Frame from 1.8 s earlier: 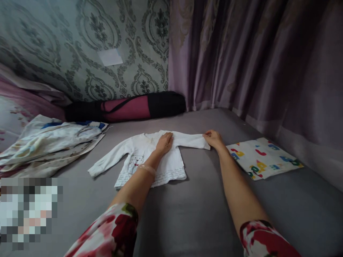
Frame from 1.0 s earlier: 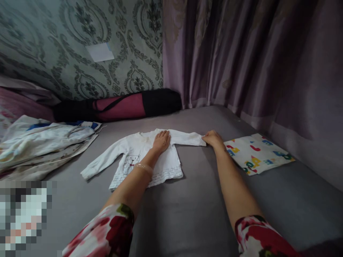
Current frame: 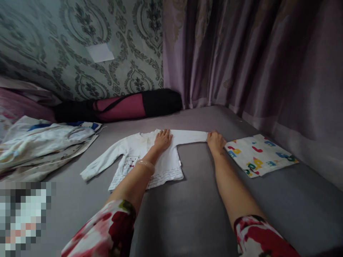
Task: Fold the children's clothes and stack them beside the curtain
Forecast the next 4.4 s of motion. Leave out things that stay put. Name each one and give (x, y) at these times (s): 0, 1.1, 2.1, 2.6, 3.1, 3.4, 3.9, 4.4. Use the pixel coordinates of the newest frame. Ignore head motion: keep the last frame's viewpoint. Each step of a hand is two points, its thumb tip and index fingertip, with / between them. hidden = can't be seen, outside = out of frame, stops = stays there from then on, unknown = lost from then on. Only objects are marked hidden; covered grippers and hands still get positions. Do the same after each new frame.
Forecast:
white baby cardigan with bear print: (148, 155) (159, 155) (153, 158) (155, 154) (154, 154) (154, 154) (153, 154) (156, 154)
left hand: (171, 135)/(169, 131) (159, 141)/(158, 134) (78, 167)/(82, 175) unknown
right hand: (210, 134)/(211, 135) (192, 137)/(192, 133) (150, 137)/(153, 132) (129, 143)/(131, 137) unknown

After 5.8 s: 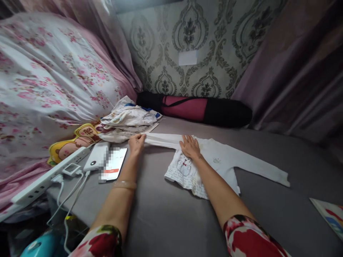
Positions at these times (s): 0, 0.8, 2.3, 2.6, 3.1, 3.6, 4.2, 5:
left hand: (146, 135)/(145, 141) (142, 141)/(141, 138) (157, 141)/(155, 137) (162, 150)/(161, 150) (172, 165)/(167, 168) (171, 175)/(172, 163) (164, 174)/(170, 166) (189, 189)/(195, 186)
right hand: (181, 142)/(183, 136) (181, 142)/(183, 136) (203, 153)/(202, 143) (240, 172)/(234, 166) (239, 192)/(240, 197) (238, 205)/(234, 193) (249, 208)/(238, 192) (205, 201)/(203, 195)

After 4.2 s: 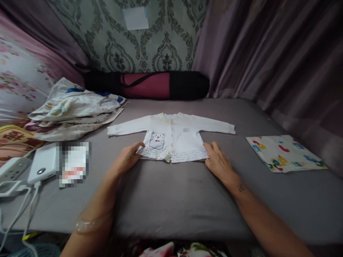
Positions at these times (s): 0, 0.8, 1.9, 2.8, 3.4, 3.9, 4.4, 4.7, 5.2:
left hand: (138, 154)/(144, 146) (164, 158)/(169, 155) (175, 162)/(174, 160) (177, 169)/(182, 157) (172, 165)/(177, 154) (144, 147)/(142, 148) (144, 150)/(141, 156) (142, 153)/(139, 161) (141, 155)/(137, 165)
right hand: (210, 156)/(203, 148) (178, 163)/(176, 159) (180, 154)/(178, 156) (177, 130)/(177, 123) (178, 129)/(178, 122) (179, 162)/(174, 149) (156, 144)/(155, 139) (150, 133)/(153, 126) (151, 121)/(154, 115)

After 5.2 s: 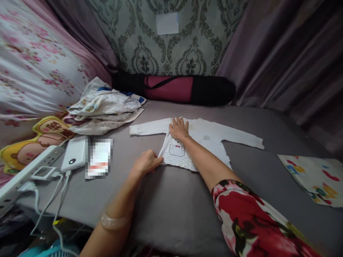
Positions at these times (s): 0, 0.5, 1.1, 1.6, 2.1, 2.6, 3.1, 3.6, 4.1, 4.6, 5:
white baby cardigan with bear print: (194, 143) (193, 143) (194, 146) (195, 145) (196, 145) (189, 146) (187, 146) (191, 147) (193, 147) (196, 147) (197, 147)
left hand: (160, 159)/(156, 169) (160, 160)/(155, 168) (159, 152)/(152, 163) (174, 160)/(176, 153) (174, 161)/(175, 154) (178, 154)/(176, 154) (188, 139)/(187, 142) (213, 132)/(216, 128) (221, 137)/(216, 125) (224, 140)/(218, 124) (202, 119)/(198, 121)
right hand: (170, 124)/(173, 119) (167, 139)/(174, 132) (153, 179)/(158, 162) (184, 170)/(188, 154) (186, 197)/(182, 176) (257, 130)/(251, 129) (255, 138)/(255, 137) (256, 137)/(255, 138) (265, 119)/(263, 119) (246, 108)/(245, 111) (234, 112)/(233, 111)

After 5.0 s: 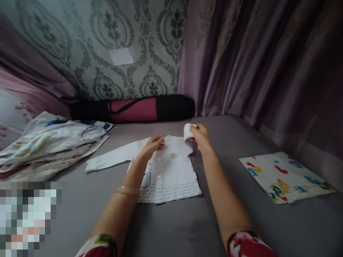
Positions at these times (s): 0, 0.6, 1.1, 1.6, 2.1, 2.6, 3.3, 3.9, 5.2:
left hand: (165, 137)/(164, 139) (161, 143)/(158, 142) (156, 144)/(154, 138) (151, 147)/(153, 140) (147, 161)/(150, 155) (146, 170)/(147, 164) stops
right hand: (190, 126)/(190, 125) (190, 126)/(182, 128) (176, 144)/(178, 138) (175, 146)/(179, 138) (170, 144)/(175, 136) (169, 144)/(175, 137) (160, 143)/(164, 137) (148, 147)/(152, 140) (155, 141)/(158, 136)

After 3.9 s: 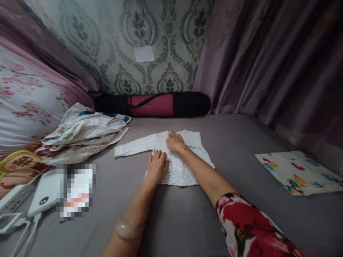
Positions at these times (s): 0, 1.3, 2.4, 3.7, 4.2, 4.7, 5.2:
right hand: (167, 139)/(169, 134) (174, 134)/(175, 131) (181, 135)/(184, 129) (109, 157)/(117, 149) (133, 135)/(133, 135) (179, 123)/(177, 126) (184, 136)/(183, 133)

